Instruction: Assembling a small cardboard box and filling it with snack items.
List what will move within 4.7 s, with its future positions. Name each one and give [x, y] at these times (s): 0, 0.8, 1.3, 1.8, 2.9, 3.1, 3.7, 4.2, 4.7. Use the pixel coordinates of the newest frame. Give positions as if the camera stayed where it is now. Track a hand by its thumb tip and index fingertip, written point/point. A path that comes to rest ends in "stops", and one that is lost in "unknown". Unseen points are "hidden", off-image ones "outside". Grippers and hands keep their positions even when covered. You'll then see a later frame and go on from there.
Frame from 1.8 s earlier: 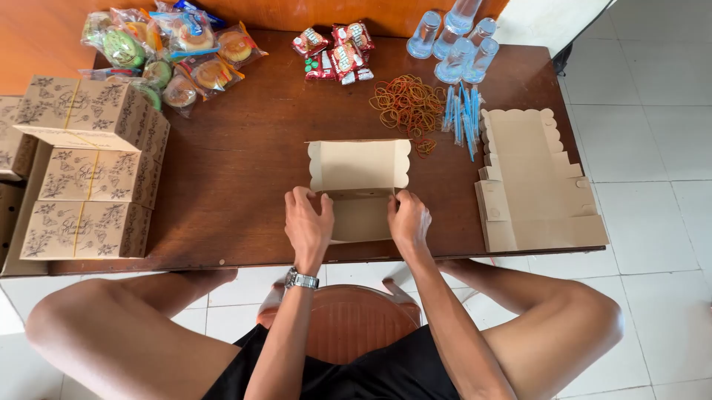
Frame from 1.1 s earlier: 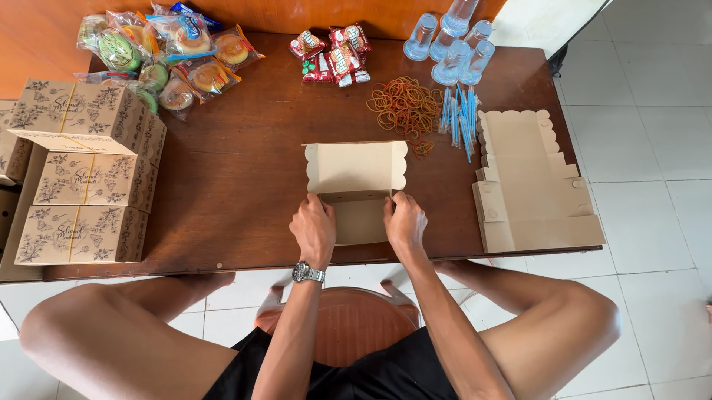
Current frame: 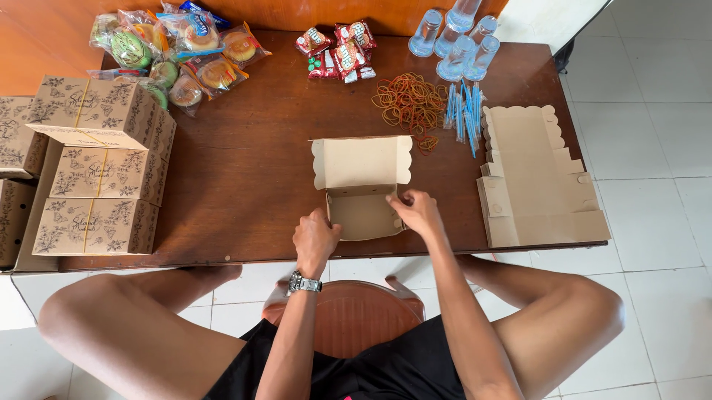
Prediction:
left hand: [331, 229]/[327, 232] [332, 229]/[328, 233] [322, 169]/[305, 166] [309, 170]/[299, 158] [299, 170]/[309, 147] [299, 176]/[311, 146] [307, 175]/[313, 147] [303, 178]/[314, 153] [312, 174]/[317, 156]
right hand: [391, 199]/[401, 201] [397, 223]/[405, 228] [395, 191]/[415, 211] [411, 171]/[428, 149] [402, 171]/[414, 142] [399, 168]/[408, 142] [400, 166]/[400, 147] [402, 165]/[401, 144] [394, 160]/[392, 143]

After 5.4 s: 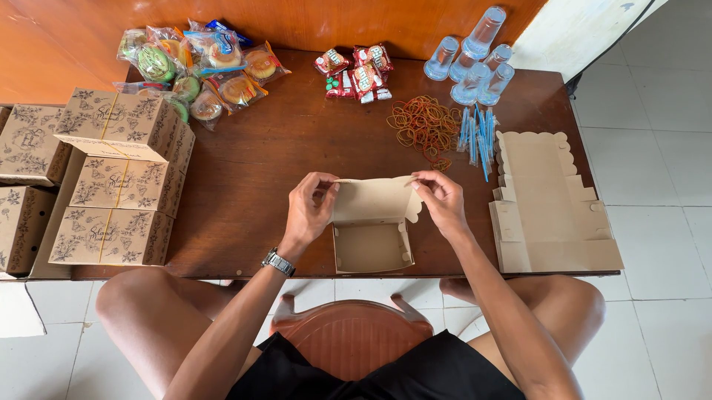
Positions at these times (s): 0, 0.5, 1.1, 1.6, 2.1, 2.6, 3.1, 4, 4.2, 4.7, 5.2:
small brown cardboard box with scalloped lid: [373, 223] [373, 224] [374, 225] [373, 225] [373, 224] [373, 225] [372, 226] [372, 226] [372, 226] [374, 223] [389, 228]
left hand: [335, 187]/[336, 185] [335, 190]/[336, 182] [338, 191]/[340, 185] [335, 197]/[333, 176] [340, 205]/[327, 176] [336, 204]/[331, 174] [335, 202]/[330, 174] [331, 204]/[329, 175] [329, 206]/[328, 175] [337, 205]/[330, 175] [348, 216]/[353, 184]
right hand: [414, 184]/[414, 174] [414, 186]/[413, 177] [414, 187]/[412, 180] [414, 195]/[414, 175] [411, 195]/[416, 183] [414, 196]/[415, 173] [411, 197]/[414, 169] [412, 199]/[414, 170] [414, 197]/[414, 169] [403, 194]/[435, 163] [357, 211]/[367, 200]

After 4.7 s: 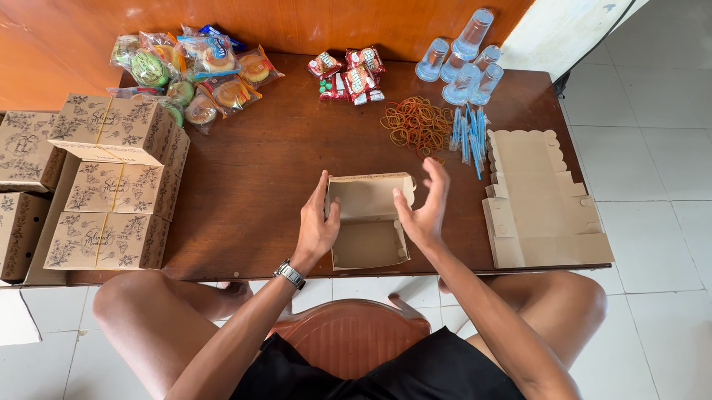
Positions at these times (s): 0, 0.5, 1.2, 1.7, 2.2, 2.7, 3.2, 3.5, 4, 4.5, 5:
small brown cardboard box with scalloped lid: [369, 220] [384, 225] stops
left hand: [333, 204]/[325, 174] [343, 214]/[348, 182] [339, 206]/[343, 198] [342, 203]/[345, 200] [346, 204]/[347, 201] stops
right hand: [398, 191]/[428, 160] [353, 209]/[362, 197] [360, 195]/[360, 192] [362, 205]/[359, 198] [356, 210]/[356, 200] stops

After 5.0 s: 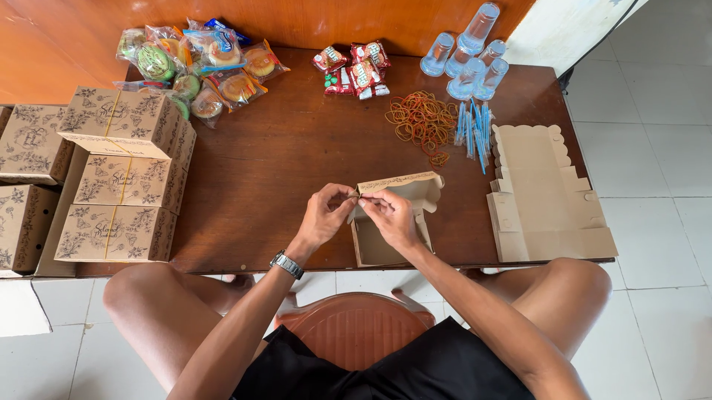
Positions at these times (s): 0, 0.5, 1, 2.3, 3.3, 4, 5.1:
small brown cardboard box with scalloped lid: [393, 218] [394, 218] [396, 217] [395, 216] [395, 216] [398, 213] [334, 196]
left hand: [356, 200]/[355, 196] [355, 199]/[355, 196] [358, 201]/[358, 196] [361, 203]/[357, 183] [353, 205]/[352, 181] [363, 224]/[356, 181] [286, 163]/[287, 153]
right hand: [361, 204]/[362, 197] [359, 203]/[361, 197] [363, 202]/[365, 197] [368, 200]/[368, 195] [363, 195]/[362, 193] [366, 199]/[364, 194] [389, 183]/[388, 171]

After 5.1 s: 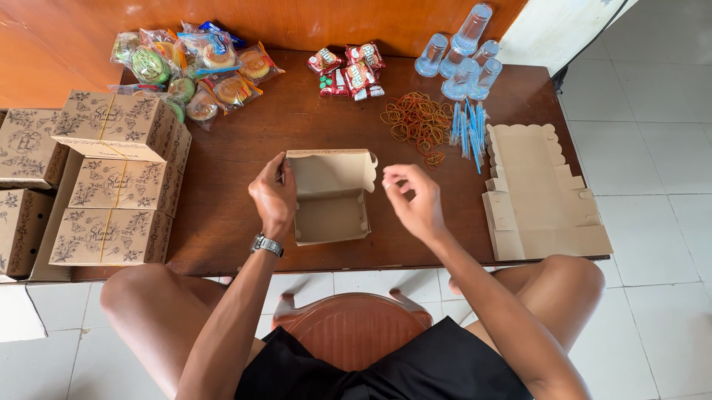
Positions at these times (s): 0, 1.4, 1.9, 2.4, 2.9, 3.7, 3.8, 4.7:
left hand: [282, 164]/[284, 154] [365, 193]/[364, 189] [357, 188]/[358, 185] [363, 192]/[367, 186] [365, 192]/[367, 190] [364, 193]/[365, 191] [364, 192]/[365, 190] [359, 188]/[361, 186]
right hand: [385, 182]/[384, 171] [374, 193]/[374, 185] [372, 191]/[372, 187] [372, 190]/[372, 186] [371, 192]/[371, 186] [375, 190]/[372, 183] [374, 190]/[370, 183] [369, 192]/[369, 184]

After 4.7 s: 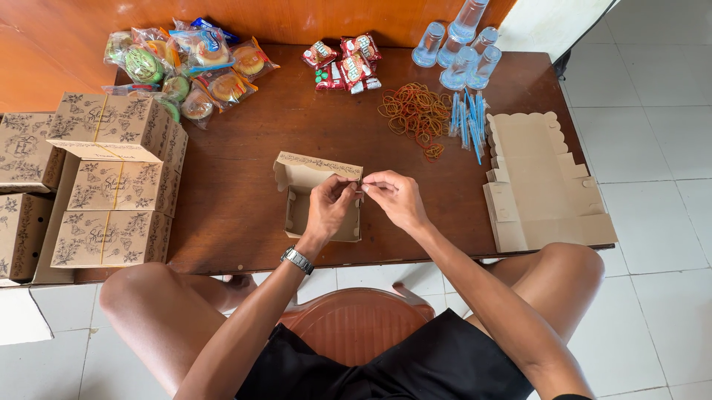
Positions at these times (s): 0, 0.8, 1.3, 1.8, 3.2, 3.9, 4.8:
small brown cardboard box with scalloped lid: [320, 198] [316, 197] [317, 191] [317, 188] [325, 200] [351, 196] [356, 187]
left hand: [355, 185]/[357, 182] [356, 186]/[354, 185] [352, 181]/[352, 181] [352, 180]/[352, 177] [350, 196]/[361, 184] [316, 195]/[305, 162] [327, 183]/[319, 173]
right hand: [365, 188]/[365, 180] [365, 188]/[363, 180] [362, 189]/[359, 182] [360, 187]/[361, 175] [369, 176]/[373, 168] [400, 167]/[402, 165] [379, 180]/[390, 173]

